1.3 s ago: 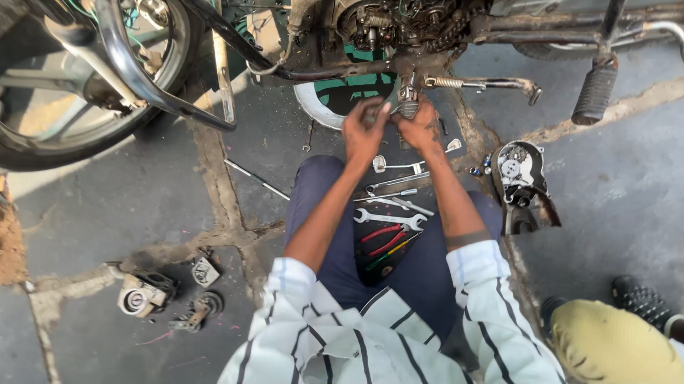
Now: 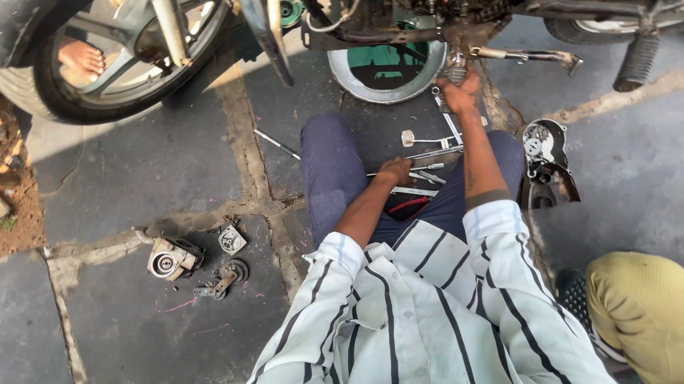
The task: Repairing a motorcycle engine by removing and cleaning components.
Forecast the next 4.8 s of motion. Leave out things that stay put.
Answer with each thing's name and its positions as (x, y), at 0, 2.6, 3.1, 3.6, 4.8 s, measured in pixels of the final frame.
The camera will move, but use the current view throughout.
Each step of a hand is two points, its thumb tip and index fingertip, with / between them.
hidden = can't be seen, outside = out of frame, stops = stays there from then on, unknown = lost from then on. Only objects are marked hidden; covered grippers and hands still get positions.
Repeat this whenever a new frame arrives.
left hand: (415, 182)/(411, 165) (460, 96)/(420, 81) (451, 84)/(421, 80) (452, 84)/(421, 80) (449, 89)/(418, 83)

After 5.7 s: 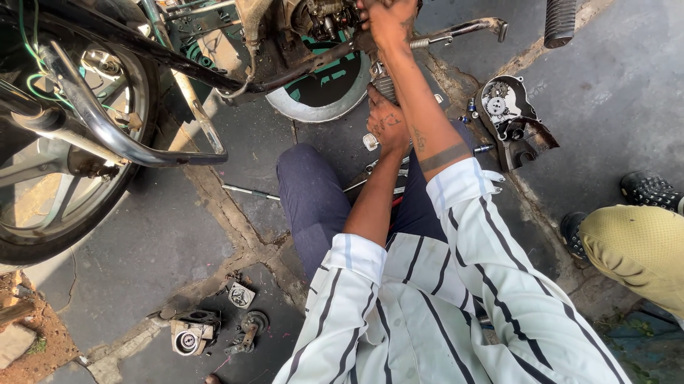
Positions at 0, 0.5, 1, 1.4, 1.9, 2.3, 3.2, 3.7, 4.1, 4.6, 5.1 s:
left hand: (408, 90)/(363, 83) (409, 94)/(363, 87) (392, 83)/(364, 83) (376, 91)/(387, 87) (397, 70)/(360, 70) (398, 70)/(364, 69) unknown
right hand: outside outside (208, 146)/(222, 137) (357, 97)/(359, 88) (404, 83)/(405, 76) (389, 29)/(395, 26) (377, 37)/(382, 29) outside outside outside outside

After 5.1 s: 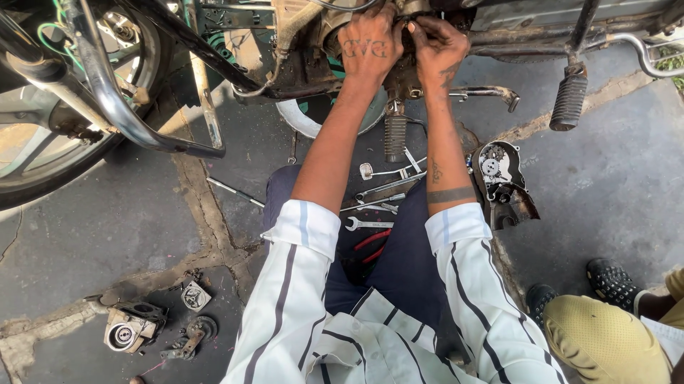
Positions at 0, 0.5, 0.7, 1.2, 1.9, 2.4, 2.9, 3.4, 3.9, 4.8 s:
left hand: (399, 22)/(391, 7) (394, 21)/(381, 20) (393, 22)/(381, 19) (392, 22)/(382, 19) (395, 20)/(383, 20) (399, 13)/(388, 12) (397, 12)/(390, 10) (398, 11)/(388, 2) (397, 17)/outside (396, 17)/outside

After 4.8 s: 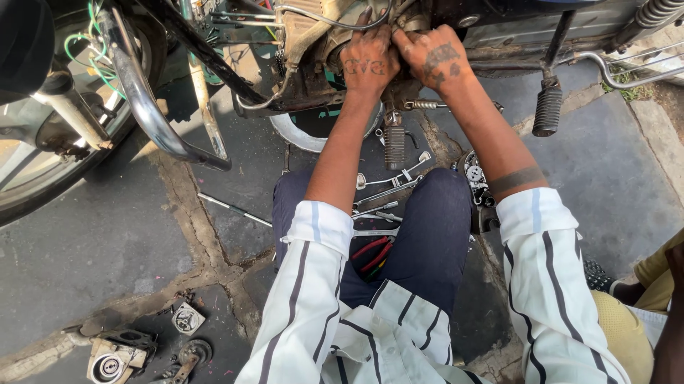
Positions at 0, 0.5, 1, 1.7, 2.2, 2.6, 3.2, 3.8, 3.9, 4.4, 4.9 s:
left hand: (389, 43)/(387, 24) (390, 38)/(382, 26) (389, 39)/(379, 24) (385, 42)/(377, 27) (388, 42)/(380, 27) (386, 41)/(381, 21) (391, 41)/(389, 24) (386, 37)/(380, 25) (385, 36)/(379, 24) (385, 41)/(377, 25) (372, 90)/(365, 65)
right hand: (414, 50)/(402, 32) (403, 42)/(402, 21) (401, 42)/(402, 26) (401, 44)/(407, 22) (404, 51)/(412, 29) (391, 80)/(401, 66) (370, 118)/(384, 90) stops

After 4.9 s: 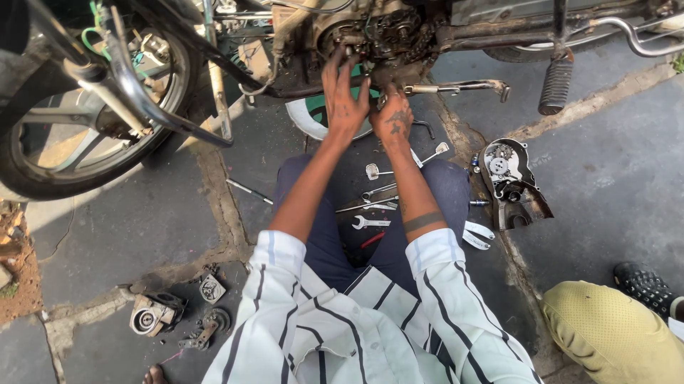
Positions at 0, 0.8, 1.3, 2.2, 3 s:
left hand: (366, 82)/(356, 57) (308, 114)/(294, 104) (319, 33)/(319, 23) (325, 108)/(319, 97) (192, 66)/(181, 56)
right hand: (371, 108)/(384, 80) (376, 107)/(387, 88) (378, 105)/(388, 84) (384, 108)/(392, 92) (281, 28)/(282, 16)

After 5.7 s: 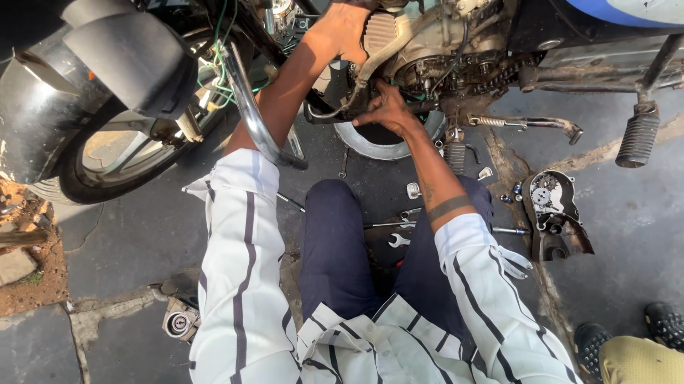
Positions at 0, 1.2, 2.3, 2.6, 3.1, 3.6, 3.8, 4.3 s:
left hand: (377, 51)/(381, 4) (364, 65)/outside (383, 34)/outside (369, 60)/outside (375, 66)/(397, 15) (366, 63)/(400, 2) (364, 65)/(403, 1) (358, 76)/(403, 7)
right hand: (356, 119)/(375, 78) (414, 54)/(377, 68) (378, 52)/(371, 53) (377, 56)/(372, 51) (370, 66)/(369, 64) (362, 70)/(363, 63) (360, 69)/(359, 63) (357, 73)/(360, 66)

